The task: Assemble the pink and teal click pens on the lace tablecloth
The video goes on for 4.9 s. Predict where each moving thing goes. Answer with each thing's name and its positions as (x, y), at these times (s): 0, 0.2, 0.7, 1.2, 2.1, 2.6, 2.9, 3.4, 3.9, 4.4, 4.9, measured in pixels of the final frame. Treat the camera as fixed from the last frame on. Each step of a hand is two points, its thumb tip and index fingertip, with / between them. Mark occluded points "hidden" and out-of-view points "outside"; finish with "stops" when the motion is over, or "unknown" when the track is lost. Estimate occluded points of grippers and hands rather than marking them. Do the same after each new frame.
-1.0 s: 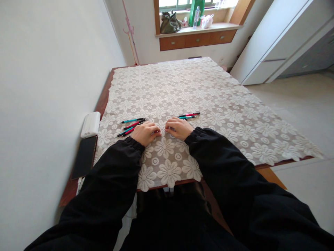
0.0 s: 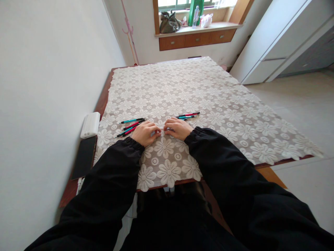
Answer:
thin white pen refill: (162, 129) (162, 129) (162, 129) (162, 129) (162, 129) (162, 127) (162, 127) (162, 127) (163, 128) (159, 127) (151, 121)
left hand: (161, 133)/(160, 133) (160, 134)/(160, 133) (161, 135)/(160, 133) (161, 135)/(160, 133) (161, 135)/(160, 133) (162, 135)/(160, 133) (162, 135)/(160, 133) (162, 135)/(160, 133) (162, 134)/(160, 133) (161, 130)/(161, 130) (152, 120)/(154, 122)
right hand: (165, 132)/(164, 132) (165, 133)/(163, 132) (164, 133)/(164, 132) (164, 133)/(164, 132) (165, 131)/(164, 132) (165, 128)/(166, 130) (166, 128)/(166, 129) (167, 127)/(165, 130) (168, 127)/(168, 128) (167, 123)/(167, 125) (164, 130)/(163, 130)

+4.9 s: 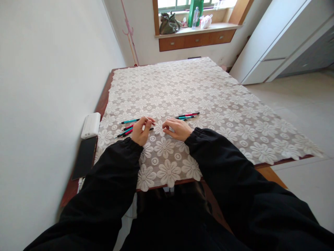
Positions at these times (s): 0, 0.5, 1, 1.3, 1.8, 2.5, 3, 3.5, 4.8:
left hand: (152, 120)/(154, 123) (152, 120)/(152, 121) (153, 121)/(153, 121) (152, 122)/(152, 122) (158, 125)/(158, 124) (161, 129)/(161, 128) (163, 130)/(164, 129) (164, 131)/(164, 130) (157, 123)/(157, 123)
right hand: (164, 130)/(163, 130) (166, 132)/(164, 132) (165, 128)/(164, 128) (164, 126)/(164, 125) (163, 128)/(163, 127) (161, 129)/(164, 126) (161, 129)/(164, 127) (161, 130)/(164, 126) (169, 122)/(166, 121)

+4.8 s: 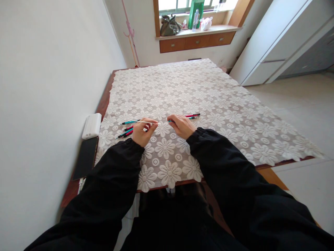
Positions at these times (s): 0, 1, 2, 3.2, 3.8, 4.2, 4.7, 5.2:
thin white pen refill: (147, 122) (149, 122) (151, 124) (152, 127) (153, 128) (156, 129) (157, 127) (156, 124)
teal click pen barrel: (171, 121) (166, 126) (165, 128) (165, 129) (165, 131) stops
left hand: (158, 123)/(157, 124) (158, 124)/(158, 124) (161, 128)/(161, 127) (163, 130)/(160, 129) (163, 131)/(160, 126) (158, 129)/(163, 120) (159, 127)/(166, 124) (160, 127)/(159, 127)
right hand: (170, 123)/(166, 122) (166, 128)/(160, 125) (164, 131)/(161, 128) (162, 133)/(162, 132) stops

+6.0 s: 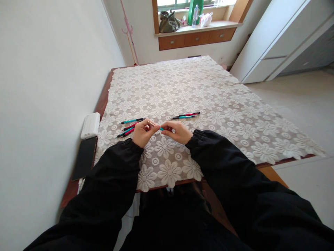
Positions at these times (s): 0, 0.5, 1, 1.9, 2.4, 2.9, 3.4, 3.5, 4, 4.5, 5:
thin white pen refill: (153, 124) (156, 126) (155, 124) (155, 124) (164, 112) (166, 113) (166, 115) stops
teal click pen barrel: (165, 131) (166, 134) (166, 131) (165, 131) (169, 126) (173, 124) (173, 126) (173, 126) (173, 125) hidden hidden
left hand: (161, 127)/(156, 128) (161, 127)/(161, 127) (160, 126)/(158, 127) (162, 127)/(159, 124) (157, 126)/(160, 117) (161, 133)/(160, 132) (159, 131)/(159, 131) (159, 132)/(160, 132) (159, 132)/(160, 130) stops
right hand: (161, 133)/(160, 131) (162, 132)/(161, 134) (161, 131)/(161, 132) (161, 132)/(160, 128) (167, 122)/(165, 119) (170, 116)/(167, 120) (167, 119)/(169, 122) stops

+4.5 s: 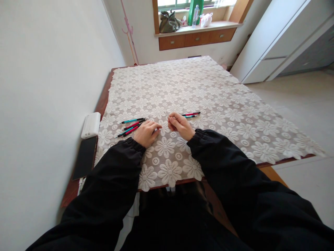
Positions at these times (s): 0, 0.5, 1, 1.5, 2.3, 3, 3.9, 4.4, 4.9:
thin white pen refill: (168, 115) (167, 116) (168, 114) (167, 115) (160, 120) (160, 122) (160, 123) (158, 124) (159, 126)
left hand: (159, 130)/(161, 130) (159, 128)/(159, 129) (157, 126)/(158, 126) (157, 126)/(158, 126) (152, 120)/(154, 119) (156, 124)/(158, 122) (157, 125)/(159, 125) (160, 128)/(159, 121) (158, 125)/(156, 121)
right hand: (168, 118)/(170, 122) (167, 119)/(170, 123) (169, 118)/(171, 119) (167, 119)/(169, 120) (166, 124)/(160, 123) (167, 125)/(158, 124) (167, 126)/(158, 124) (165, 129)/(158, 127) (163, 128)/(160, 128)

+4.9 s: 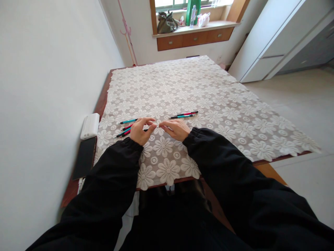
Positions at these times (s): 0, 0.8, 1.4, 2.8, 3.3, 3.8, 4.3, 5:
thin white pen refill: (157, 125) (156, 124) (156, 124) (157, 125) (162, 119) (162, 122) (161, 125) (158, 128)
left hand: (156, 124)/(155, 121) (98, 139)/(93, 131) unknown
right hand: (162, 127)/(158, 127) (160, 125)/(157, 125) (160, 125)/(156, 125) (160, 125)/(158, 125) (164, 121)/(162, 121) (164, 123)/(163, 123) (164, 125)/(162, 126) (163, 129)/(159, 130)

